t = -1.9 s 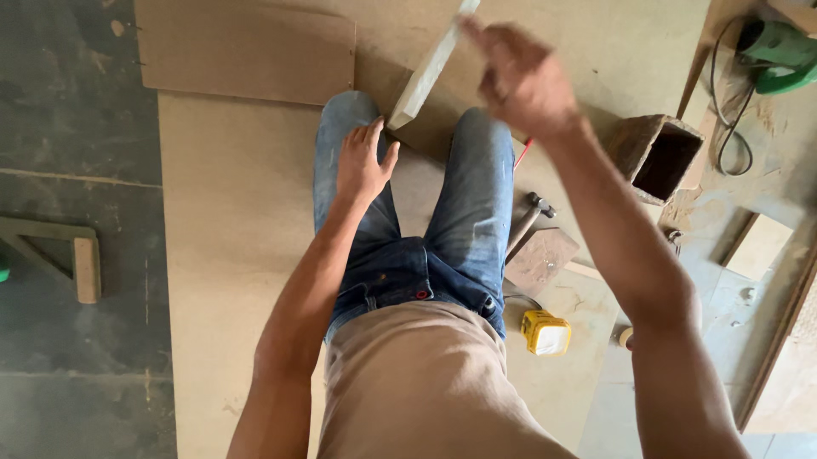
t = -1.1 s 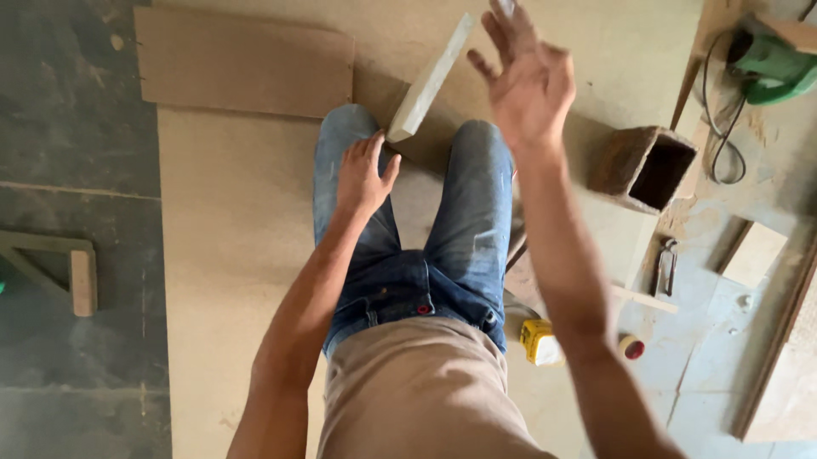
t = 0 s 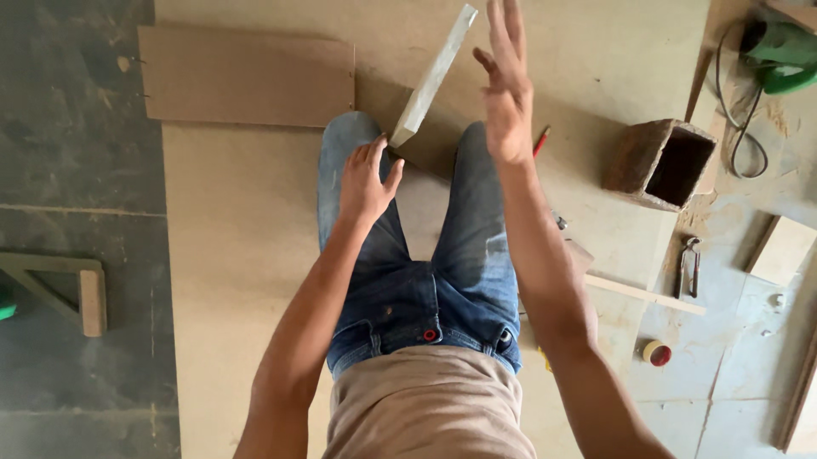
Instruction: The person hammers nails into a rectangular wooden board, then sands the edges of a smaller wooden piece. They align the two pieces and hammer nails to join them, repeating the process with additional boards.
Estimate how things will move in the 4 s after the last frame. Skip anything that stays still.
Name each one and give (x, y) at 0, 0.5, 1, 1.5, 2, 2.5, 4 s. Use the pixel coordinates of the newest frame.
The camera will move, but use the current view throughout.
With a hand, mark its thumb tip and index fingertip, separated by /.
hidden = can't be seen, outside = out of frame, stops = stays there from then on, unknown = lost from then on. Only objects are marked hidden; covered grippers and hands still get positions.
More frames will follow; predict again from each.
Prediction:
right hand: (487, 96)/(488, 23) (480, 123)/(479, 51) (483, 134)/(454, 76) (469, 116)/(461, 54) (509, 50)/outside (468, 120)/(455, 62) (465, 139)/(457, 70)

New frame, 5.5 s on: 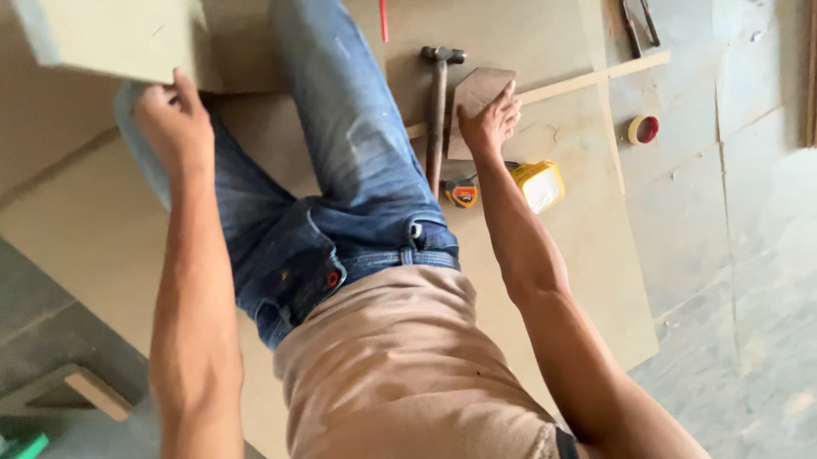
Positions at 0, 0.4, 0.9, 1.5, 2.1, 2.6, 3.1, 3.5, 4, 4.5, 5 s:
pale wooden board with glued edge: (121, 36) (109, 16) (114, 16) (179, 21) (244, 135) (244, 135) (214, 107) outside (193, 35) (156, 136) (180, 148)
small brown angular wood piece: (480, 107) (483, 109) (553, 186) stops
left hand: (182, 72)/(185, 88) (178, 77)/(174, 89) (174, 56)/(171, 58) (221, 74)/(213, 73) (182, 138)/(147, 119) (176, 137)/(151, 130) (211, 148)/(174, 102) (209, 60)/(173, 30) (251, 105)/(204, 77) (105, 88)/(20, 37) (224, 134)/(113, 77)
right hand: (457, 106)/(518, 74) (448, 118)/(518, 82) (522, 180)/(597, 174) (449, 26)/outside outside outside outside outside outside outside outside

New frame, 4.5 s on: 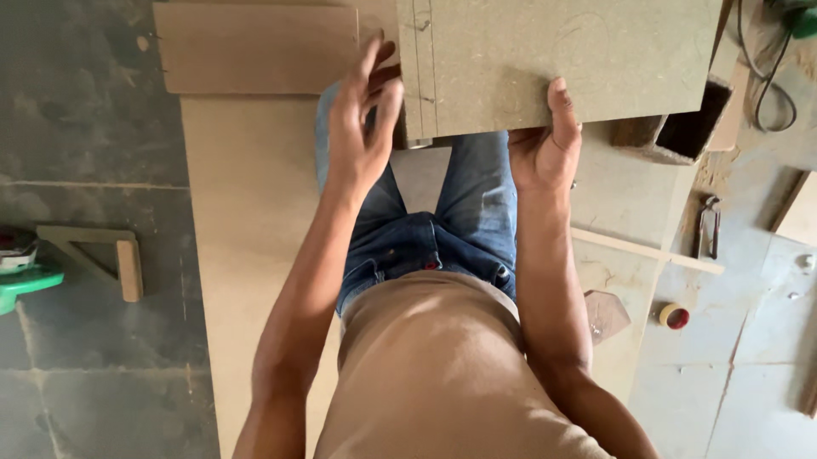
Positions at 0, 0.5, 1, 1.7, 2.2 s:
greenish rectangular board with nails: (555, 54) (545, 86) (545, 96) stops
left hand: (400, 90)/(377, 40) (429, 150)/(414, 88) stops

